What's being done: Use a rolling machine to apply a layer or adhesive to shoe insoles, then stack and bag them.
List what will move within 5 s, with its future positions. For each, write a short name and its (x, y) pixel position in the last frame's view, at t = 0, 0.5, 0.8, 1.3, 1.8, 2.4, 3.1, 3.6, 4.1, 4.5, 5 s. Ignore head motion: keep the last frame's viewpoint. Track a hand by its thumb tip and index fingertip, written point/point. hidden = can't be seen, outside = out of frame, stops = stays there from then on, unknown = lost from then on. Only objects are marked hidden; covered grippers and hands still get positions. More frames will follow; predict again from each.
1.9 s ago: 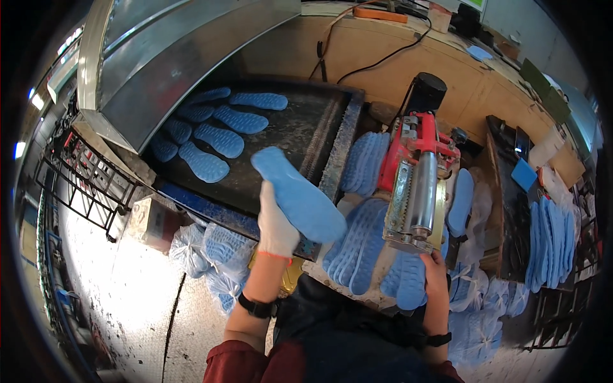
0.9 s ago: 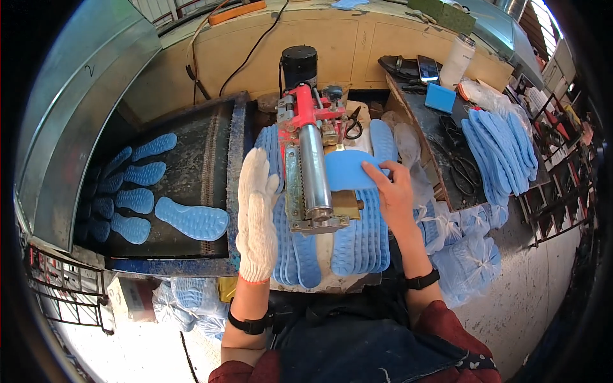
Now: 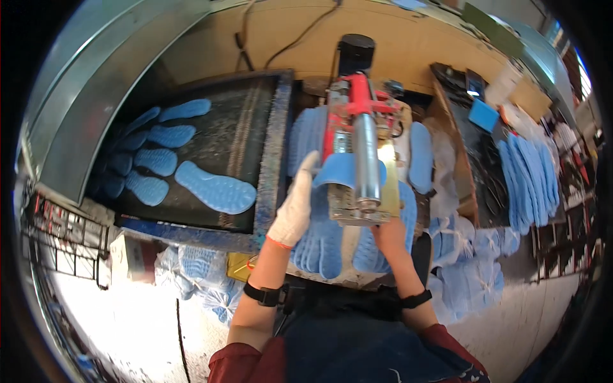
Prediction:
blue foam insole: (335, 170) (278, 203) (226, 158) (197, 158) stops
blue foam insole: hidden hidden hidden (399, 216) (389, 168) (382, 167) (315, 184) (228, 127) (218, 125) stops
blue foam insole: hidden hidden hidden hidden hidden hidden hidden hidden hidden (414, 180) (383, 159)
left hand: (298, 173)/(309, 156) (232, 182)/(265, 170) (191, 149)/(208, 145) (203, 154)/(200, 146) (284, 181)/(280, 150) (320, 135)/(316, 109) (302, 207)/(305, 185) (196, 118)/(211, 110) (212, 96)/(195, 100) (243, 180)/(233, 153) (289, 164)/(286, 121)
right hand: (369, 227)/(374, 208) (374, 227)/(377, 212) (372, 227)/(374, 213) (383, 216)/(384, 201) (417, 190)/(412, 168) (393, 206)/(407, 186) (353, 224)/(356, 210) (388, 213)/(387, 204) (392, 212)/(391, 206) (416, 192)/(422, 175) (410, 178)/(405, 155)

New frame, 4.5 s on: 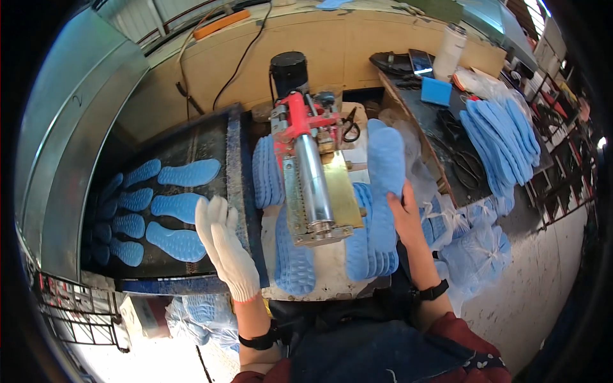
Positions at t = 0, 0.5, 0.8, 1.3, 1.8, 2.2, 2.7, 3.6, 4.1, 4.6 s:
blue foam insole: (386, 182) (350, 173) (344, 179) (282, 191) (234, 245) (167, 157) (174, 159) stops
blue foam insole: hidden hidden hidden hidden hidden hidden hidden (282, 226) (290, 230) (288, 243)
left hand: (214, 226)/(202, 201) (241, 209)/(238, 164) (252, 171)/(251, 131) (264, 195)/(265, 172) (223, 217)/(257, 205) (161, 159)/(158, 163) (212, 200)/(214, 182) (278, 221)/(274, 192) (286, 234)/(295, 204) (275, 230)/(287, 199)
right hand: (390, 194)/(394, 175) (379, 182)/(366, 163) (377, 187)/(380, 157) (360, 226)/(360, 204) (365, 223)/(361, 212) (357, 230)/(356, 215) (360, 219)/(362, 203) (357, 229)/(354, 224) stops

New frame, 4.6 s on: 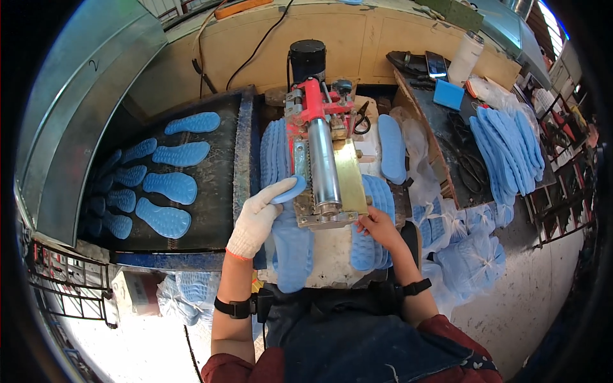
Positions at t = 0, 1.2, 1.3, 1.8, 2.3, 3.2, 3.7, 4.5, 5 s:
blue foam insole: (289, 225) (272, 226) (271, 227) (265, 221) (290, 202) (258, 204) (337, 244) (343, 173) (308, 175)
left hand: (277, 210)/(291, 181) (272, 213)/(298, 193) (271, 214)/(294, 191) (252, 222)/(247, 182) (284, 193)/(283, 173) (239, 206)/(231, 172) (289, 261)/(273, 199) (242, 181)/(268, 128) (264, 178)/(268, 152)
right hand: (359, 217)/(356, 213) (360, 217)/(356, 214) (360, 217)/(356, 214) (350, 239)/(343, 234) (347, 245)/(340, 237) (349, 254)/(340, 245) (361, 266)/(348, 244) (397, 190)/(399, 176) (357, 217)/(355, 210)

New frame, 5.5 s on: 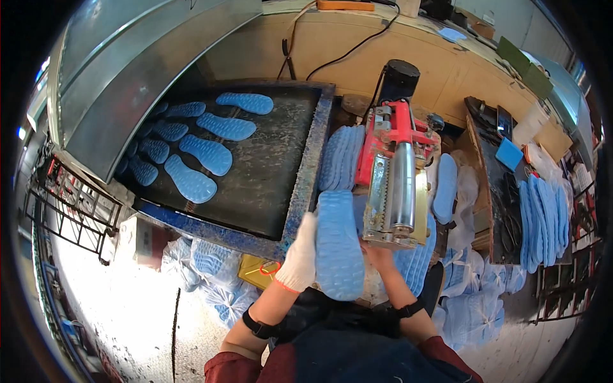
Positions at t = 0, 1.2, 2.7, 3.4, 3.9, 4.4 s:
blue foam insole: (338, 244) (265, 189) stops
blue foam insole: hidden (410, 189) (290, 157) (247, 156) stops
blue foam insole: hidden hidden hidden (443, 214) (413, 188) (404, 181)
left hand: (309, 211)/(334, 211) (370, 163)/(366, 129) (264, 146)/(272, 141) (271, 169)/(272, 151) (356, 168)/(361, 136) (351, 162)/(354, 140)
right hand: (360, 238)/(366, 223) (436, 219)/(439, 203) (408, 251)/(420, 228) (442, 227)/(449, 214) (436, 213)/(441, 189) (418, 237)/(426, 221)

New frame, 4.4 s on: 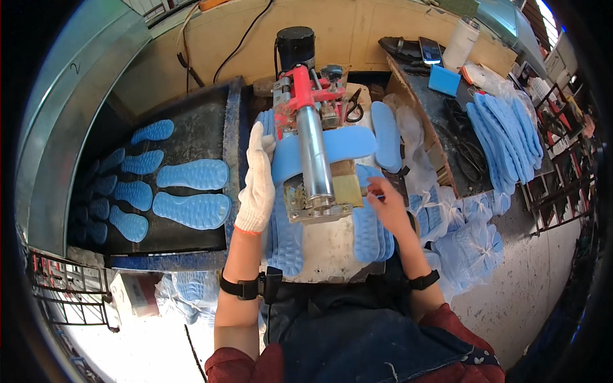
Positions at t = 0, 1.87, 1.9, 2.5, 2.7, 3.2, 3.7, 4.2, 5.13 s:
blue foam insole: (321, 148) (188, 141) stops
blue foam insole: hidden (363, 150) (361, 150) (332, 149) (302, 152) (272, 207) (202, 110) (185, 116) (185, 116)
left hand: (250, 152)/(257, 128) (192, 163)/(193, 140) (198, 166)/(200, 141) (252, 137)/(258, 107) (239, 147)/(253, 130) (236, 191)/(272, 184) (192, 105)/(198, 104) (213, 110)/(218, 108) (299, 201)/(281, 186)
right hand: (368, 197)/(371, 179) (389, 167)/(382, 147) (388, 165)/(380, 146) (376, 181)/(381, 158) (361, 203)/(366, 179) (359, 212)/(358, 192) (366, 213)/(367, 194) (363, 210)/(365, 196) (347, 212)/(365, 182)

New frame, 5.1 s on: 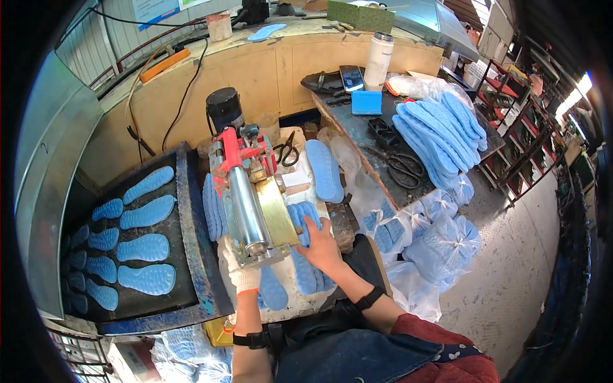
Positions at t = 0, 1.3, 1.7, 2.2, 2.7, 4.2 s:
left hand: (254, 250)/(235, 239) (235, 271)/(239, 254) (249, 270)/(247, 260) (266, 257)/(245, 242) (266, 252)/(246, 241) (253, 259)/(241, 254)
right hand: (299, 250)/(308, 218) (294, 250)/(296, 228) (287, 254)/(288, 230) (299, 247)/(299, 228) (300, 246)/(305, 229) (317, 232)/(317, 221)

